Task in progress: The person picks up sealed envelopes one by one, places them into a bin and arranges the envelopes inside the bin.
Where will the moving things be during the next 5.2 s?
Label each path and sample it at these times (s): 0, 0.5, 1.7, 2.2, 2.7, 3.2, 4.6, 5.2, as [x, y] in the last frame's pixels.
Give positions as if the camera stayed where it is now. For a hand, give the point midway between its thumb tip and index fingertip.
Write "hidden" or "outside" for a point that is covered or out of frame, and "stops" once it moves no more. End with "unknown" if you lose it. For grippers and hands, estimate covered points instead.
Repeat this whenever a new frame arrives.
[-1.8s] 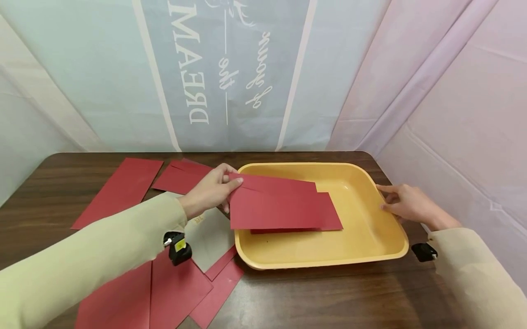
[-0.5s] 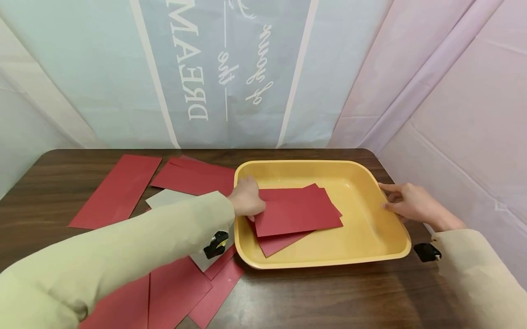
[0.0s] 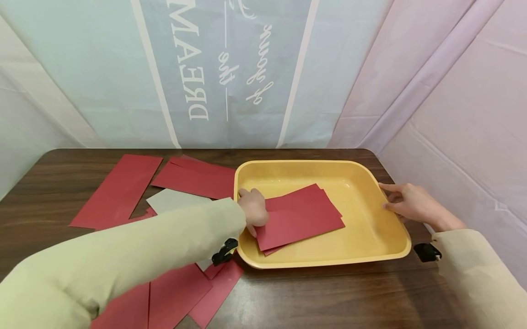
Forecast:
gray envelope with gold sticker: [176, 201] [176, 201] [176, 201] [176, 201] [193, 225] [193, 226] [181, 234] [181, 233]
left hand: [264, 214] [265, 227] [221, 196] [196, 211] [182, 218] [188, 227] [172, 246] [179, 245]

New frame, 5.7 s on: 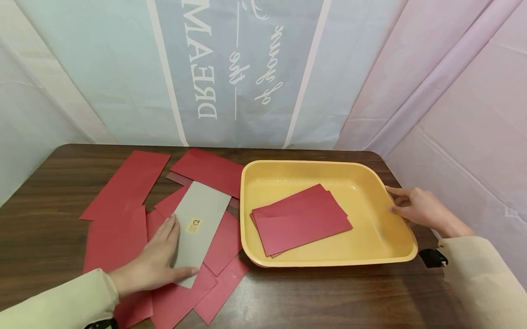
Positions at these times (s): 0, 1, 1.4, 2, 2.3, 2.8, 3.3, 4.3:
gray envelope with gold sticker: [192, 231] [189, 234] [192, 232] [190, 229] [182, 229] stops
red envelope: [115, 251] [99, 248] [98, 236] [96, 229] [81, 230] [62, 229] stops
left hand: [189, 247] [171, 256] [173, 251] [165, 240] [156, 231] [142, 233] [144, 242] [143, 228]

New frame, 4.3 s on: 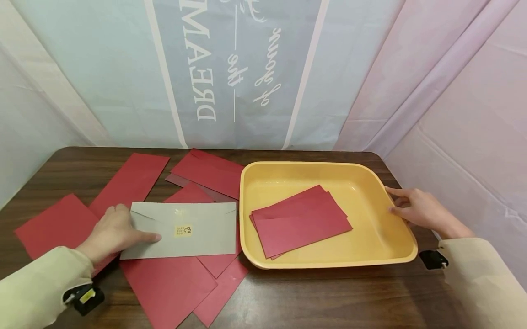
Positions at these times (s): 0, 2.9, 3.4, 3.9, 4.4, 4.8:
gray envelope with gold sticker: [182, 230] [169, 198] [207, 199] [256, 199] [291, 206] [300, 207]
left hand: [143, 230] [114, 188] [158, 186] [212, 186] [257, 189] [271, 191]

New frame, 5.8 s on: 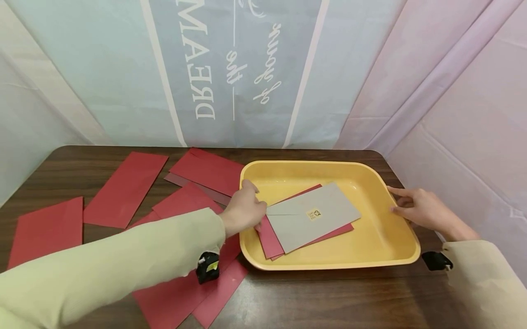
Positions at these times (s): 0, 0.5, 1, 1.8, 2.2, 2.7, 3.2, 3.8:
red envelope: [189, 201] [189, 201] [205, 229] [195, 232] [194, 236] [192, 236] [187, 236] [187, 237]
left hand: [263, 196] [234, 193] [204, 207] [185, 232] [183, 238] [179, 227] [160, 229] [157, 227]

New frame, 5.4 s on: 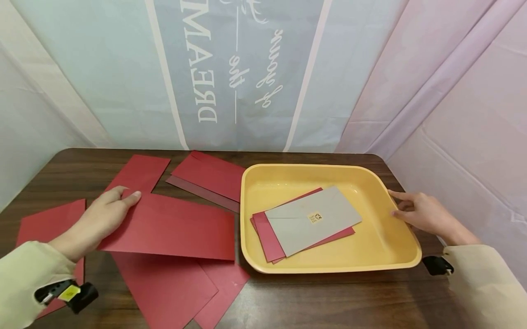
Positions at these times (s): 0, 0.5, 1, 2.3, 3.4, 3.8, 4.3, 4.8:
red envelope: [173, 227] [178, 203] [185, 176] [302, 210] [307, 223] stops

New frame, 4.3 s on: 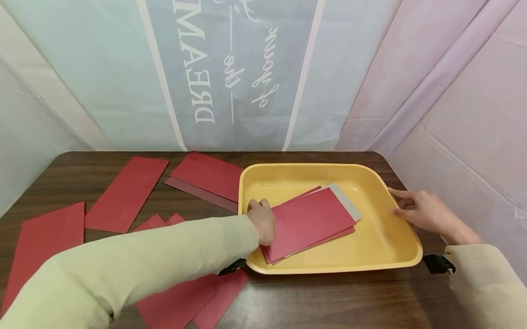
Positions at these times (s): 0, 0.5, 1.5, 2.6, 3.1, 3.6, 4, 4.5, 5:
red envelope: [170, 302] [170, 302] [161, 274] [175, 264] [177, 257] [175, 258] [177, 257] [175, 252] [177, 246]
left hand: [269, 226] [272, 210] [177, 229] [157, 252] [157, 251] [141, 244] [145, 243] [138, 228] [132, 220]

